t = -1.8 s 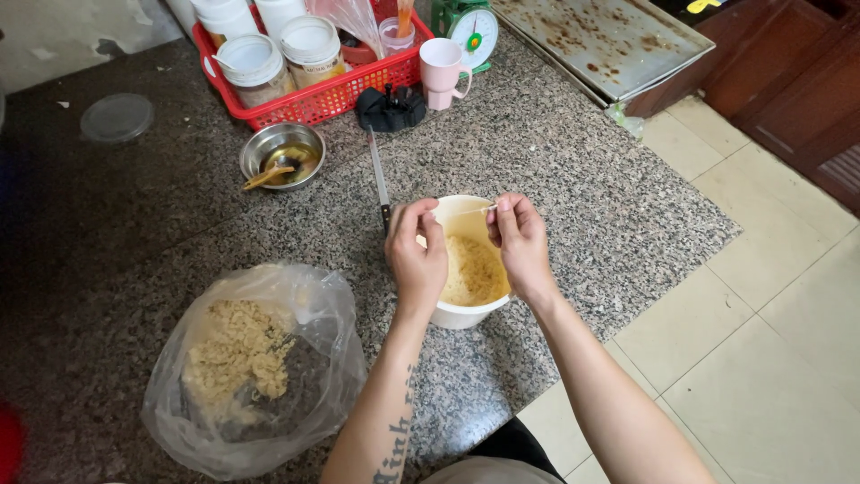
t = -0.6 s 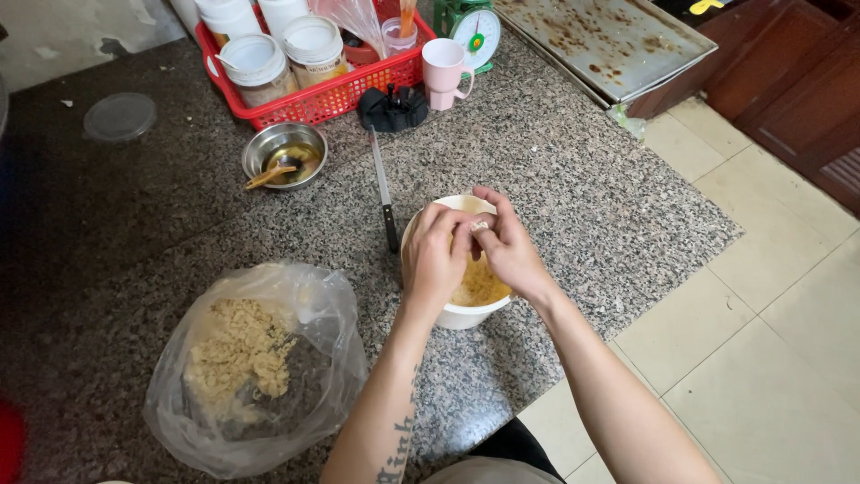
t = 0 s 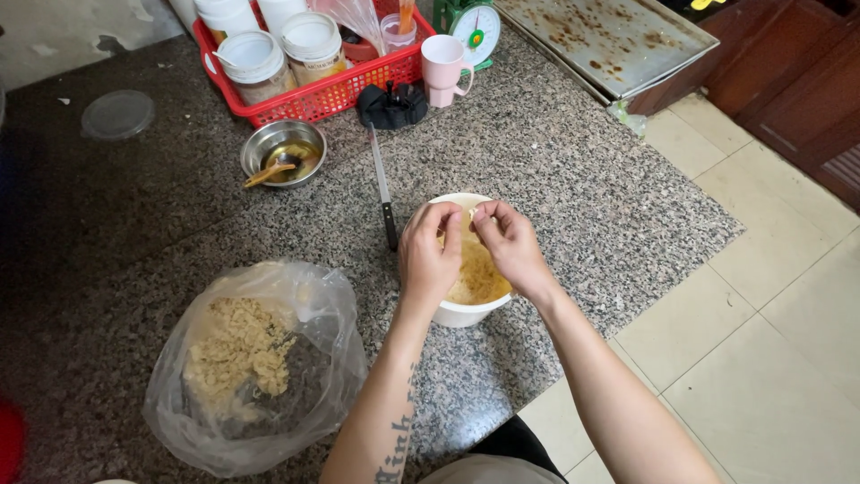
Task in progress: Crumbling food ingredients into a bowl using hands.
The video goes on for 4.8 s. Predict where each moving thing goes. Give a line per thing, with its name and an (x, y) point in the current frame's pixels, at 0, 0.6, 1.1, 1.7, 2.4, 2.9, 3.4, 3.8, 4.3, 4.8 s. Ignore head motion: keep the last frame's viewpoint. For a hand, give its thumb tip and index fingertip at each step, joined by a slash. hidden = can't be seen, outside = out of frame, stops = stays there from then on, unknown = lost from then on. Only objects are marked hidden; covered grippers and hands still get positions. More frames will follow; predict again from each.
left hand: (457, 215)/(457, 213) (463, 220)/(462, 223) (460, 217)/(459, 216) (458, 215)/(462, 216) (458, 217)/(456, 221) (457, 217)/(457, 218) (465, 221)/(460, 226) (456, 221)/(452, 222) (451, 220)/(447, 215) (468, 226)/(474, 220)
right hand: (479, 212)/(472, 216) (474, 222)/(469, 223) (472, 214)/(470, 218) (467, 218)/(466, 226) (467, 220)/(466, 222) (472, 218)/(467, 222) (473, 216)/(468, 224) (476, 210)/(470, 221) (467, 233)/(472, 213) (481, 229)/(478, 185)

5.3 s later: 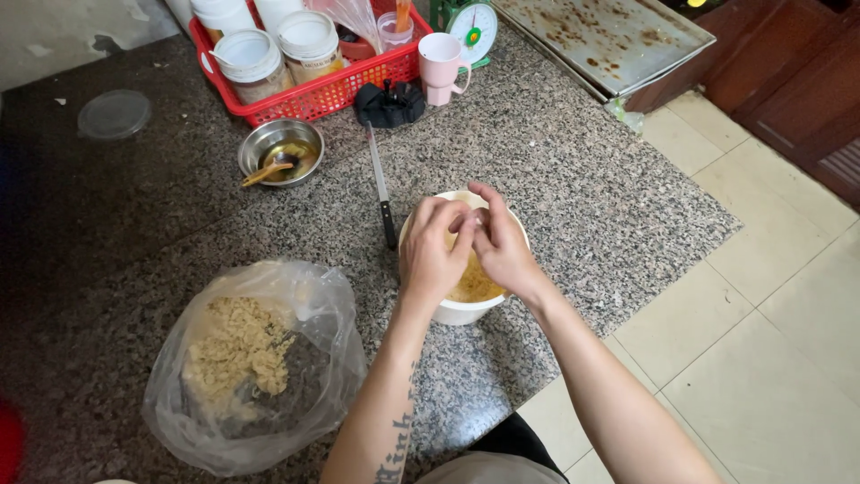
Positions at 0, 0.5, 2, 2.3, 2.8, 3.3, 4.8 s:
left hand: (471, 222)/(467, 216) (452, 213)/(453, 212) (462, 216)/(461, 215) (428, 207)/(430, 205) (460, 216)/(461, 218) (461, 215)/(458, 217) (463, 212)/(461, 208)
right hand: (472, 229)/(466, 182) (482, 214)/(464, 211) (471, 209)/(469, 216) (487, 204)/(481, 211) (474, 217)/(468, 217) stops

